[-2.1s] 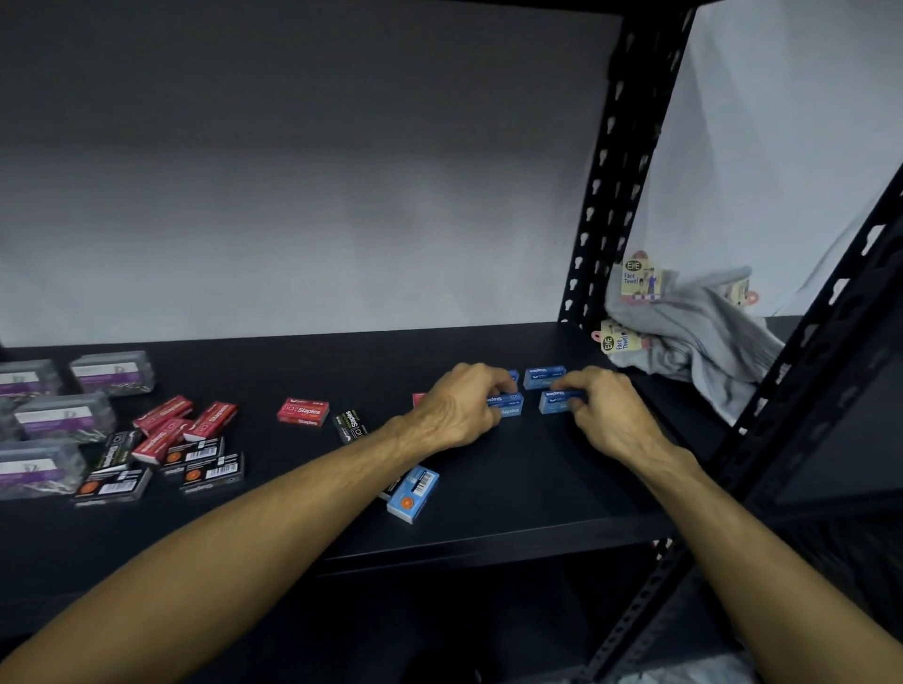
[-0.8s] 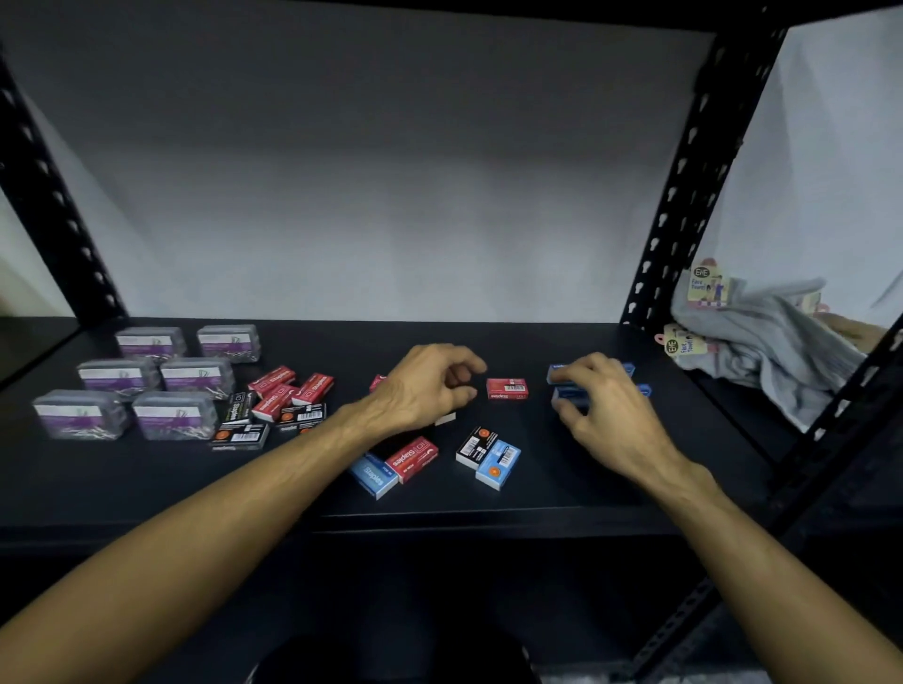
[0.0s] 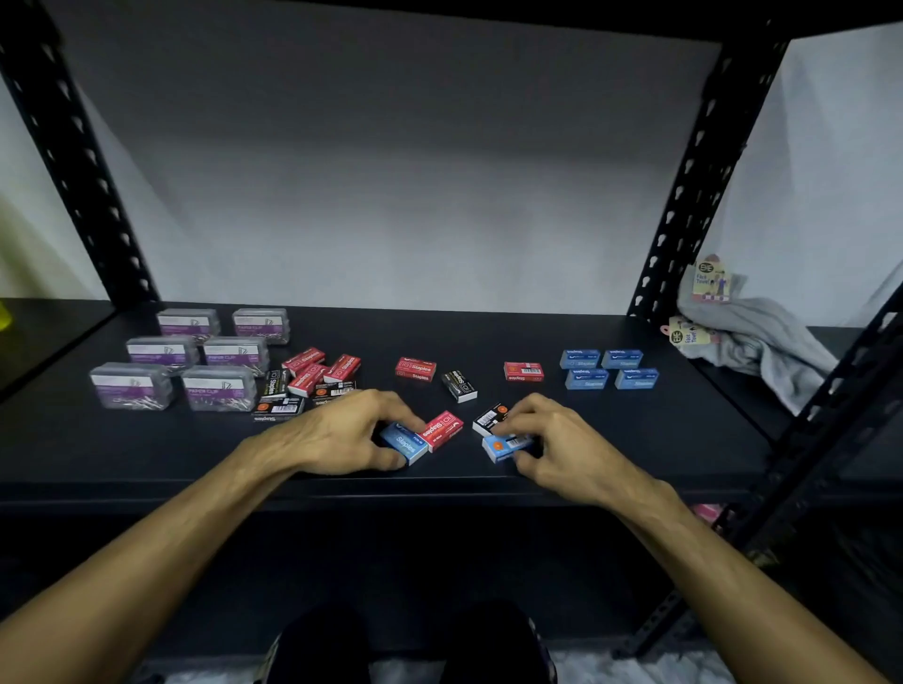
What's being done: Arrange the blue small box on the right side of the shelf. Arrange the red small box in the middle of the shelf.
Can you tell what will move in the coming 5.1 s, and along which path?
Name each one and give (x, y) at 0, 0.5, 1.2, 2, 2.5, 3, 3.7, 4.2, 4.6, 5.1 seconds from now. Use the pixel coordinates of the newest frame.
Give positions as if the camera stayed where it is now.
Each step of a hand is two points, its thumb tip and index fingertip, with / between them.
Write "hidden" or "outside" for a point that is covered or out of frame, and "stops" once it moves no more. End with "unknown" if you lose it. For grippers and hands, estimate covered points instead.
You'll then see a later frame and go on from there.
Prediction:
small blue staples box: (404, 441) (405, 439) (404, 437) (455, 405) (582, 403) (601, 406) (603, 406) (595, 411) stops
small blue staples box: (505, 444) (492, 444) (489, 436) (550, 405) (660, 402) (664, 401) (663, 400) (661, 389) stops
left hand: (405, 456)/(428, 429) (411, 460)/(425, 424) (413, 449)/(425, 430) (461, 414)/(469, 403) (577, 403)/(586, 394) (598, 406)/(606, 398) (604, 403)/(601, 379) (544, 366)/(539, 353) (444, 360)/(445, 341) (415, 371)/(424, 344)
right hand: (516, 452)/(489, 428) (491, 449)/(478, 426) (500, 423)/(479, 413) (556, 407)/(548, 404) (676, 405)/(659, 399) (675, 404)/(660, 400) (673, 404)/(658, 382) (632, 367)/(631, 342) (528, 357)/(519, 332) (517, 373)/(501, 351)

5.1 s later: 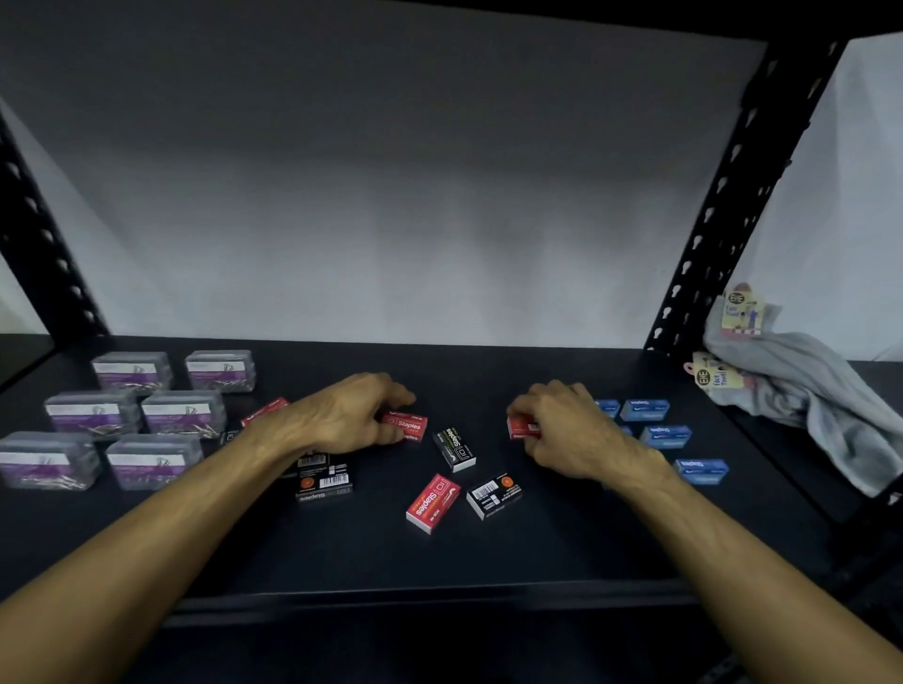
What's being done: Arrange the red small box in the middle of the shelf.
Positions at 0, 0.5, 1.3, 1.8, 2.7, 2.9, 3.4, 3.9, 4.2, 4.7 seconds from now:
small red staples box: (405, 424) (404, 425) (407, 420) (423, 405) (477, 410) stops
left hand: (403, 430)/(414, 393) (400, 437)/(404, 412) (400, 423)/(422, 406) (420, 411)/(431, 402) (475, 414)/(484, 404) (476, 413)/(483, 403) (475, 408)/(479, 380) (446, 421)/(447, 407) (466, 448)/(447, 410) (475, 464)/(451, 426)
right hand: (524, 432)/(505, 402) (526, 433)/(504, 402) (523, 410)/(498, 390) (520, 411)/(505, 399) (534, 408)/(516, 399) (535, 407)/(517, 400) (523, 411)/(511, 387) (518, 426)/(505, 406) (517, 461)/(503, 440) (506, 488)/(497, 450)

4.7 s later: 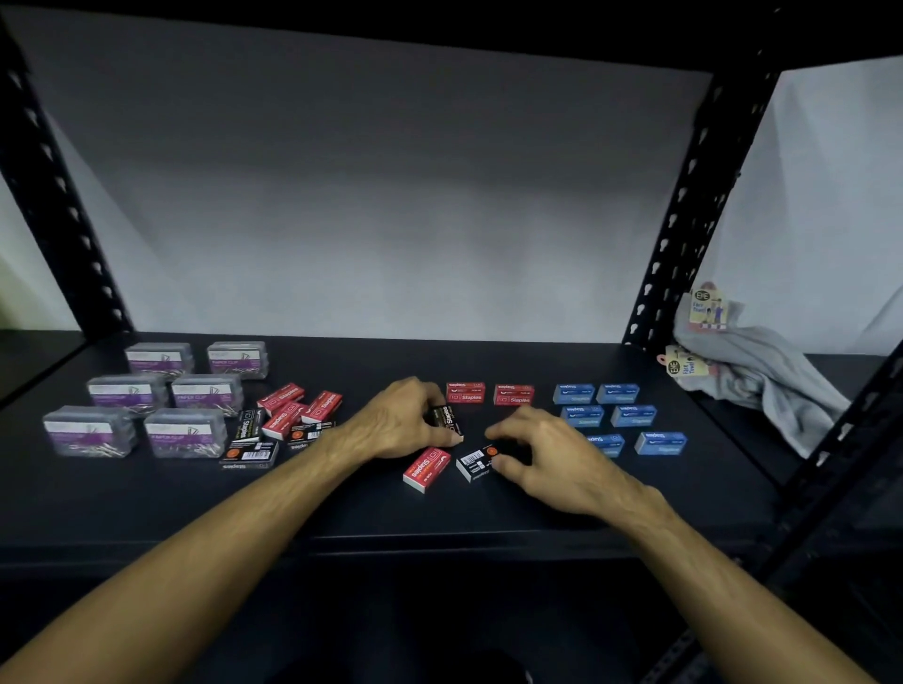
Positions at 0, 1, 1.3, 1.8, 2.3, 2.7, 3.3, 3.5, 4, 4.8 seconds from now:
small black staples box: (446, 420) (442, 427) (435, 424) (431, 427) (425, 426) (423, 425) (420, 423) (406, 401) (349, 364) (340, 374)
small black staples box: (477, 461) (481, 466) (482, 451) (486, 450) (491, 439) (491, 436) (472, 443) (464, 419) (400, 368) (392, 377)
left hand: (464, 435)/(443, 406) (432, 421)/(451, 411) (427, 420)/(445, 413) (428, 430)/(444, 415) (423, 427)/(438, 419) (421, 429)/(437, 420) (419, 430)/(433, 420) (402, 408)/(416, 399) (345, 375)/(362, 366) (340, 383)/(354, 367)
right hand: (489, 452)/(483, 423) (481, 470)/(470, 441) (486, 436)/(488, 451) (486, 455)/(483, 439) (482, 439)/(483, 435) (489, 448)/(493, 445) (479, 445)/(470, 431) (470, 418)/(462, 411) (406, 364)/(401, 360) (398, 373)/(394, 357)

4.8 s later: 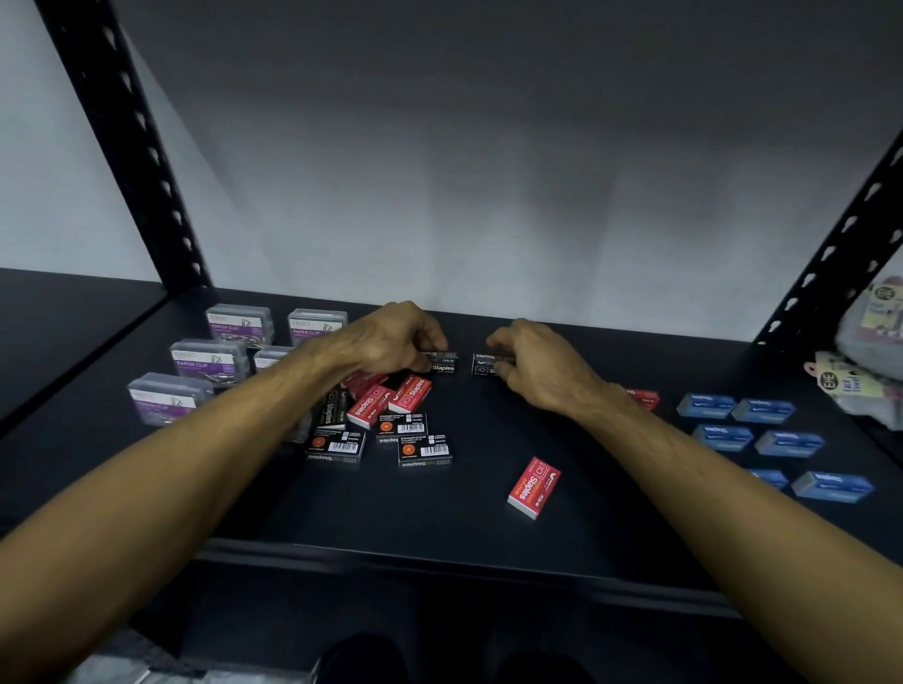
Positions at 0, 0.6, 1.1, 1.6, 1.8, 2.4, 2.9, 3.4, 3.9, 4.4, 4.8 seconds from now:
small red staples box: (371, 406) (371, 406) (378, 399) (397, 405) (414, 414) (429, 416) (428, 416) (434, 398) (440, 393) (438, 413) (477, 406)
small red staples box: (411, 394) (411, 394) (406, 400) (448, 416) (478, 428) (494, 427) (498, 434) (501, 428) (504, 425) (505, 427) (558, 416)
left hand: (429, 367)/(443, 349) (385, 384)/(395, 354) (380, 414)/(389, 391) (392, 422)/(405, 385) (404, 430)/(424, 387) (408, 426)/(444, 385) (418, 430)/(437, 402) (428, 393)/(448, 372) (432, 403)/(442, 378) (433, 416)/(449, 389) (468, 410)/(474, 394)
right hand: (495, 361)/(490, 340) (429, 379)/(417, 358) (426, 397)/(393, 391) (453, 414)/(435, 392) (481, 432)/(468, 403) (504, 443)/(502, 413) (502, 448)/(502, 428) (505, 434)/(504, 424) (509, 433)/(508, 419) (500, 429)/(497, 404) (559, 417)/(552, 401)

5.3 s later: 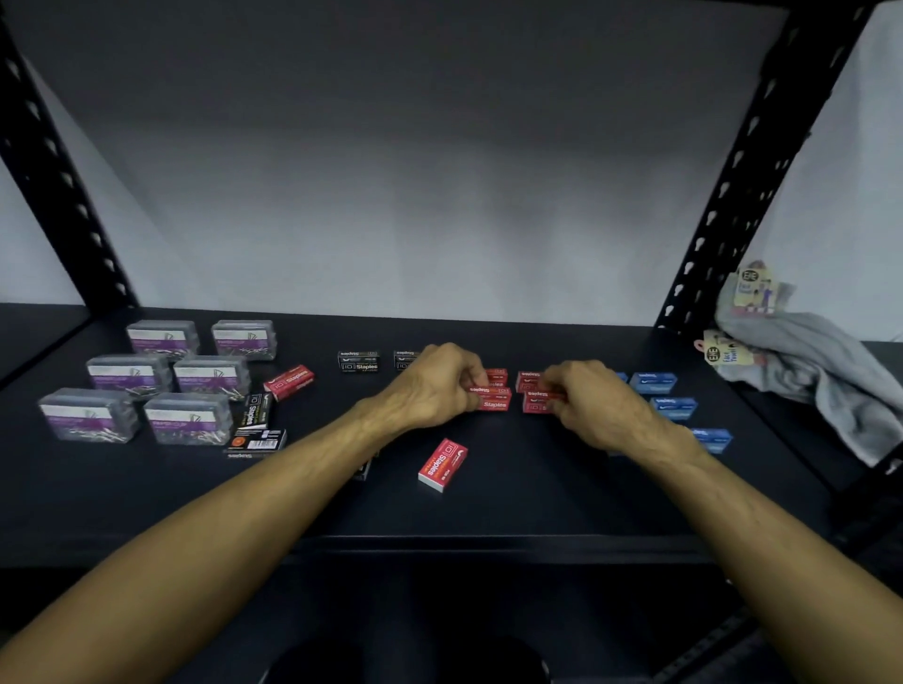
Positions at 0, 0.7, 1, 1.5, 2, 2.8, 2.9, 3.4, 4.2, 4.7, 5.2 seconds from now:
small red staples box: (289, 381) (289, 381) (289, 381) (294, 379) (298, 377) (352, 399) (352, 400) (355, 408) (351, 408) (360, 410) (391, 406)
small red staples box: (443, 464) (443, 464) (443, 464) (443, 464) (443, 464) (446, 466) (447, 465) (445, 467) (443, 466) (450, 473) (485, 454)
left hand: (482, 402)/(483, 390) (484, 405)/(486, 383) (460, 382)/(461, 363) (323, 377)/(326, 354) (301, 386)/(300, 376) (349, 414)/(372, 368) (351, 415)/(372, 372) (359, 417)/(371, 391) (351, 414)/(355, 401) (357, 415)/(364, 404) (388, 412)/(395, 401)
right hand: (550, 399)/(539, 391) (548, 402)/(538, 386) (543, 398)/(542, 383) (453, 427)/(437, 402) (453, 461)/(419, 430) (444, 474)/(433, 439) (446, 476)/(435, 440) (446, 480)/(438, 446) (441, 478)/(439, 443) (452, 486)/(460, 466) (483, 461)/(487, 451)

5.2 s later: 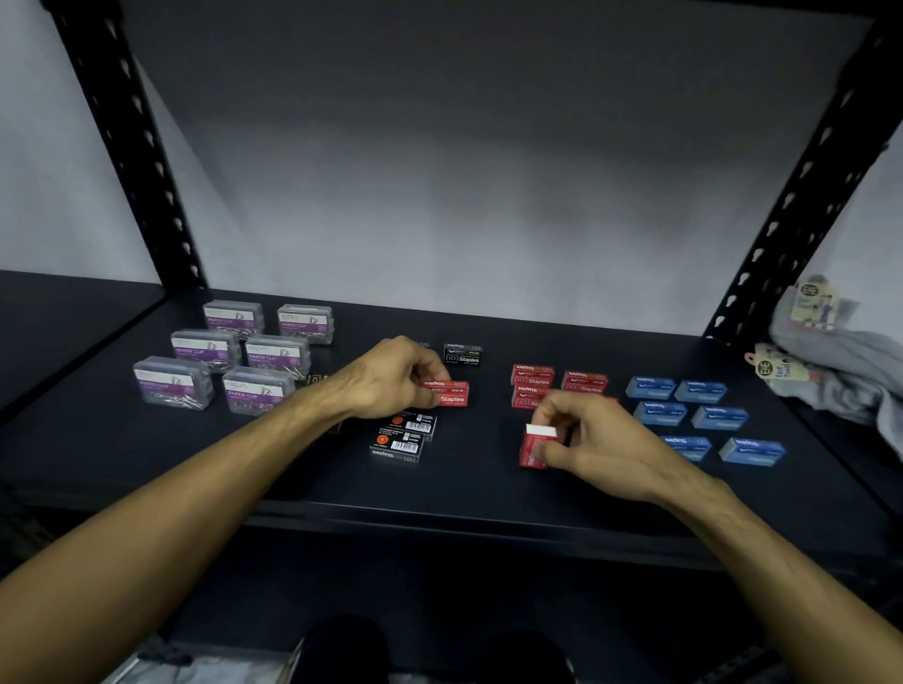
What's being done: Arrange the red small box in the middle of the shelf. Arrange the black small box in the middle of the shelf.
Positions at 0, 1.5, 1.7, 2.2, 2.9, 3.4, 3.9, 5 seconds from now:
small red staples box: (446, 394) (532, 426) (538, 425) (542, 426) (542, 425) (542, 424) (542, 424) hidden
small red staples box: (536, 446) (592, 438) (595, 434) (596, 434) (603, 434) stops
small black staples box: (397, 446) (397, 446) (397, 446) (397, 446) (397, 446) (396, 444) (393, 441) (388, 420)
small black staples box: (413, 423) (413, 423) (413, 423) (413, 423) (413, 423) (414, 424) (416, 419) (424, 402)
left hand: (440, 399)/(447, 389) (522, 430)/(528, 424) (528, 430)/(535, 425) (534, 432)/(541, 418) (406, 412)/(413, 386) (390, 458)/(395, 426) (379, 435)/(388, 426) (382, 422)/(391, 411)
right hand: (533, 452)/(538, 442) (595, 436)/(586, 420) (602, 433)/(591, 418) (600, 432)/(590, 414) (476, 421)/(472, 403) (419, 436)/(406, 402) (433, 417)/(421, 405) (433, 393)/(429, 386)

